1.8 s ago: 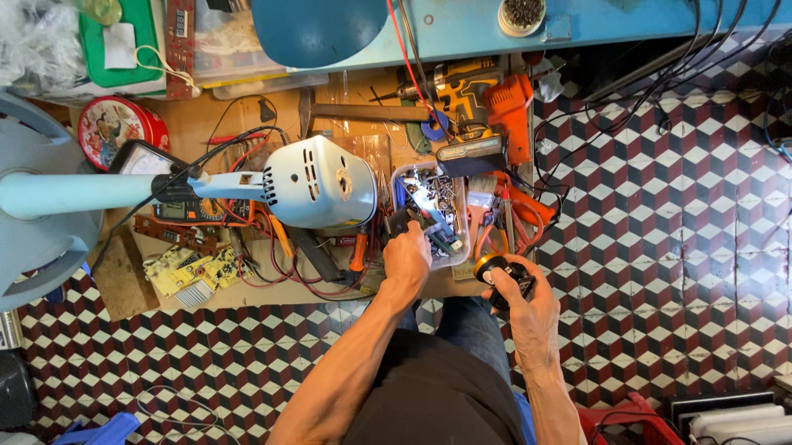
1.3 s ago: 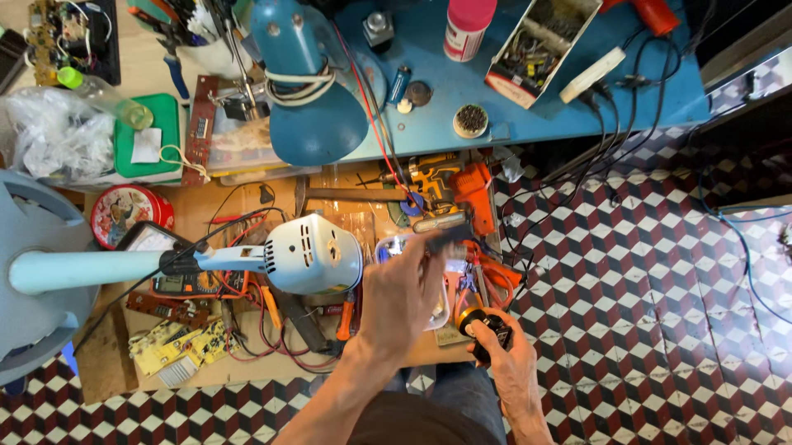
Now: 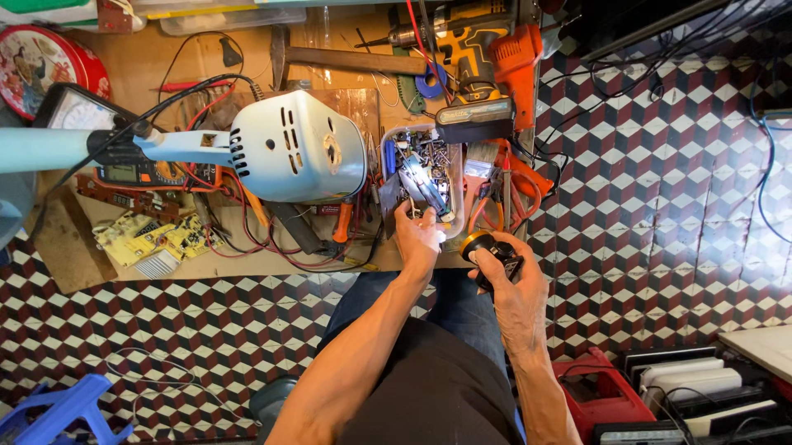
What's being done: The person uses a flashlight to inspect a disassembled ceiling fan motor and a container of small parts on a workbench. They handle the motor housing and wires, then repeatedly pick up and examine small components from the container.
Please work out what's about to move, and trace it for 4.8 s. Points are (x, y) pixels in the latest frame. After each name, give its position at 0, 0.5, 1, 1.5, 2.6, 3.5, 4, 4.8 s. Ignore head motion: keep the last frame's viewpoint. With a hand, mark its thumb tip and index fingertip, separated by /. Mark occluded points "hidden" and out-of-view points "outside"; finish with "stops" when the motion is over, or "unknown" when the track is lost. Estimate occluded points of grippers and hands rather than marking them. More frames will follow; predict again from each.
black flashlight with gold rim: (494, 258) (498, 245) (511, 242) (510, 236) (514, 235) (494, 237) (499, 239) (480, 233)
long flat dark green tool: (424, 188) (424, 188) (424, 188) (424, 188) (424, 188) (420, 173) (424, 173) (371, 221)
crumpled white tissue: hidden hidden hidden (409, 252) hidden hidden hidden (351, 268)
left hand: (432, 209)/(410, 201) (442, 202)/(423, 196) (436, 176)/(408, 176) (393, 227)/(400, 229) (443, 176)/(419, 172) (438, 178)/(416, 171) (428, 172)/(416, 168) (369, 227)/(369, 216)
right hand: (482, 250)/(490, 236) (487, 241)/(494, 223) (501, 244)/(500, 224) (499, 238)/(497, 216) (504, 237)/(503, 217) (481, 249)/(488, 217) (488, 251)/(492, 218) (466, 240)/(469, 214)

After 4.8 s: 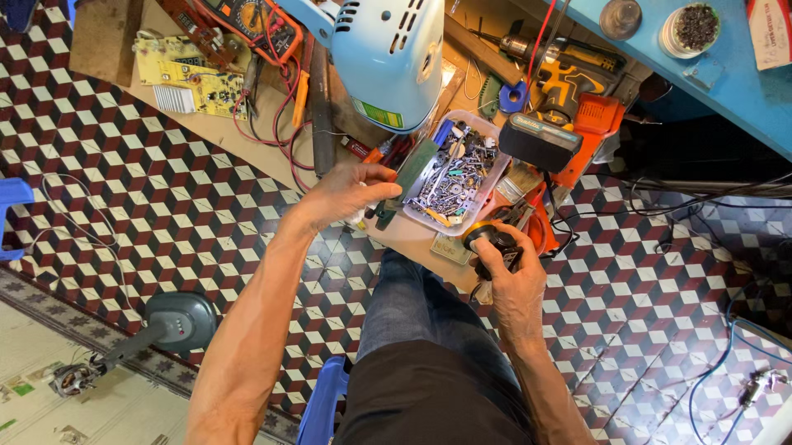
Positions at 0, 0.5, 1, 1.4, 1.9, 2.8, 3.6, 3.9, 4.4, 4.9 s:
black flashlight with gold rim: (495, 247) (499, 249) (508, 241) (508, 240) (509, 239) (509, 241) (508, 237) (502, 236) (498, 237) (494, 237)
long flat dark green tool: (412, 172) (404, 159) (405, 152) stops
crumpled white tissue: (356, 216) hidden hidden hidden hidden hidden (429, 207) (420, 213) hidden hidden
left hand: (397, 188)/(399, 183) (395, 170)/(391, 162) (390, 189)/(391, 194) (447, 213)/(445, 193) (442, 223)/(449, 203) (437, 185)/(441, 179) (442, 205)/(434, 198) (440, 205)/(435, 200) (436, 214)/(432, 206) (432, 214)/(430, 197)
right hand: (481, 244)/(492, 228) (484, 245)/(496, 232) (493, 240)/(511, 227) (490, 238)/(507, 225) (492, 235)/(508, 223) (493, 237)/(511, 224) (492, 236)/(511, 220) (483, 236)/(505, 218) (479, 237)/(500, 219) (474, 237)/(498, 219)

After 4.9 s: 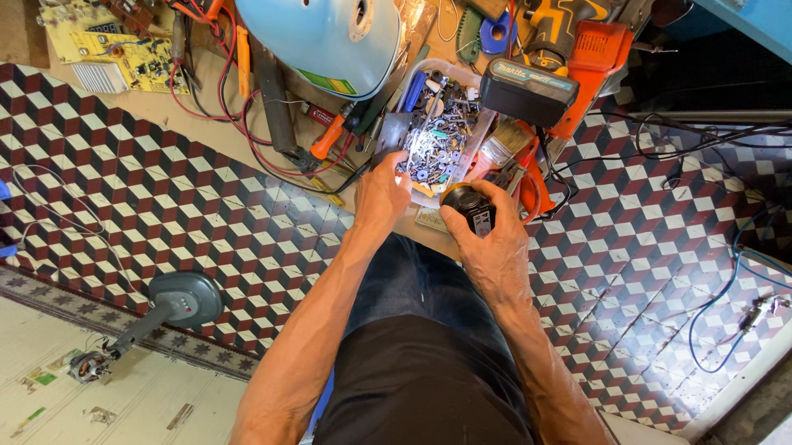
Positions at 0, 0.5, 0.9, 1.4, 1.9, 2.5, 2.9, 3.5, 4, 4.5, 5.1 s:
black flashlight with gold rim: (469, 208) (465, 210) (467, 211) (470, 211) (468, 215) (469, 222) (476, 223) (482, 224) (482, 221) (486, 220) (491, 225)
left hand: (407, 175)/(404, 154) (403, 179)/(400, 155) (406, 179)/(406, 177) (400, 164)/(406, 144) (395, 164)/(404, 158) (401, 164)/(403, 161) (405, 157)/(406, 154) (413, 146)/(411, 143) (406, 153)/(411, 149) (415, 152)/(422, 147) (411, 147)/(415, 149)
right hand: (445, 211)/(475, 184) (441, 214)/(467, 189) (445, 214)/(468, 189) (449, 214)/(471, 190) (447, 220)/(472, 196) (448, 226)/(472, 200) (454, 226)/(480, 200) (462, 228)/(484, 203) (466, 223)/(482, 201) (469, 221)/(483, 199) (476, 228)/(488, 206)

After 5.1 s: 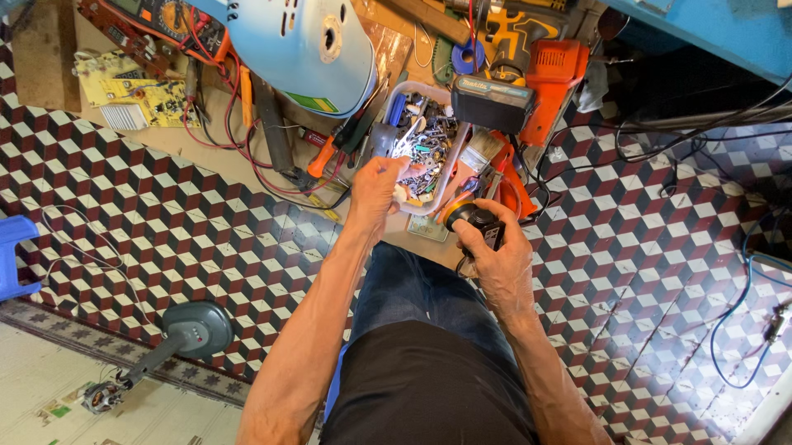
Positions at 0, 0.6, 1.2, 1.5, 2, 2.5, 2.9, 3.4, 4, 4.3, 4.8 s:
black flashlight with gold rim: (475, 224) (453, 213) (407, 211) (405, 218) (397, 176) (405, 171) (243, 96) (158, 36) (192, 40) (200, 49) (174, 67)
crumpled white tissue: (398, 195) (343, 227) (249, 216) (217, 198) (129, 196) (125, 133) (119, 12) (140, 15) (179, 34) (179, 37) (183, 40)
small metal screw: hidden hidden hidden hidden hidden (197, 111) outside outside hidden hidden hidden
left hand: (401, 161)/(405, 164) (332, 183)/(357, 166) (263, 183)/(294, 179) (222, 156)/(258, 153) (147, 134)/(179, 133) (174, 105)/(186, 112) outside outside (208, 52)/outside (208, 54)/outside (212, 57)/outside
right hand: (460, 226)/(472, 208) (447, 211)/(446, 188) (379, 201)/(395, 193) (367, 210)/(401, 200) (358, 165)/(398, 151) (366, 144)/(408, 142) (157, 28)/outside outside outside outside (73, 18)/outside

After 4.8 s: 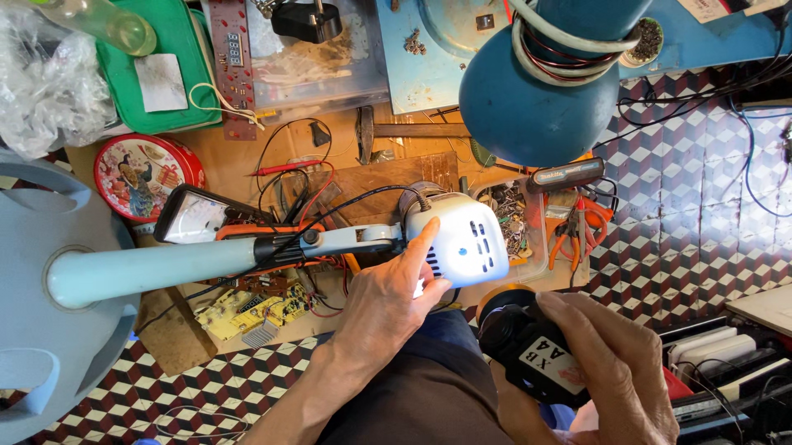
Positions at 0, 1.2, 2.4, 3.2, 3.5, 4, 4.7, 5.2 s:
black flashlight with gold rim: (535, 346) (585, 338) (516, 234) stops
light blue fan motor cover: (458, 240) (458, 240) (458, 240) (458, 240) (458, 240) (464, 248) (383, 196) (398, 162)
crumpled white tissue: (418, 288) hidden (518, 377) hidden hidden hidden hidden (399, 246)
small metal screw: hidden hidden (540, 332) (509, 338) (549, 312) (570, 293) (555, 292) (465, 275)
left hand: (445, 285)/(431, 221) (440, 291)/(430, 226) (521, 327)/(523, 335) (402, 228)/(395, 231) (459, 358)/(434, 325) (497, 316)/(502, 235) (361, 229)/(353, 169) (356, 182)/(352, 145)
right hand: (497, 374)/(552, 297) (562, 357)/(633, 312) (553, 352)/(547, 321) (525, 349)/(523, 339) (559, 325)/(559, 313) (579, 304)/(578, 289) (564, 307)/(565, 294) (479, 297)/(474, 282)

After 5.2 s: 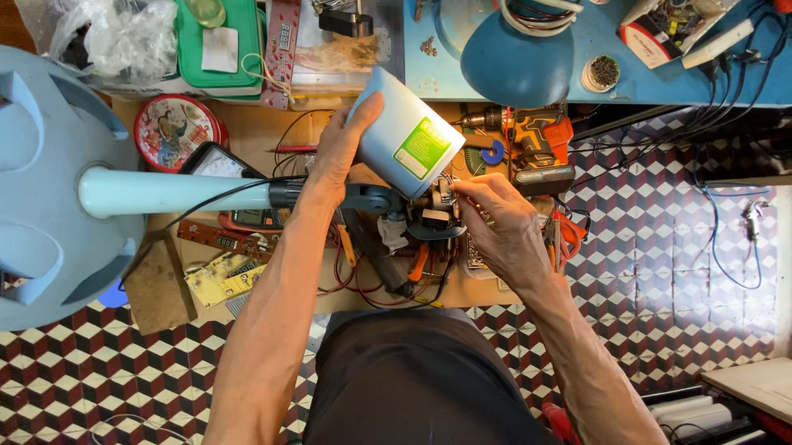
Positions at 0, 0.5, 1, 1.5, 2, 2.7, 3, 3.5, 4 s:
left hand: (374, 104)/(371, 109) (367, 93)/(377, 105) (367, 99)/(377, 106) (360, 99)/(384, 107) (360, 106)/(380, 99) (358, 107)/(389, 103) (361, 110)/(387, 99) (357, 110)/(386, 99) (361, 109)/(392, 102)
right hand: (460, 202)/(457, 187) (450, 196)/(451, 183) (447, 200)/(447, 187) (434, 201)/(452, 197) (431, 192)/(461, 195) (440, 202)/(437, 191) (441, 199)/(446, 192) (438, 199)/(445, 178) (446, 196)/(463, 191)

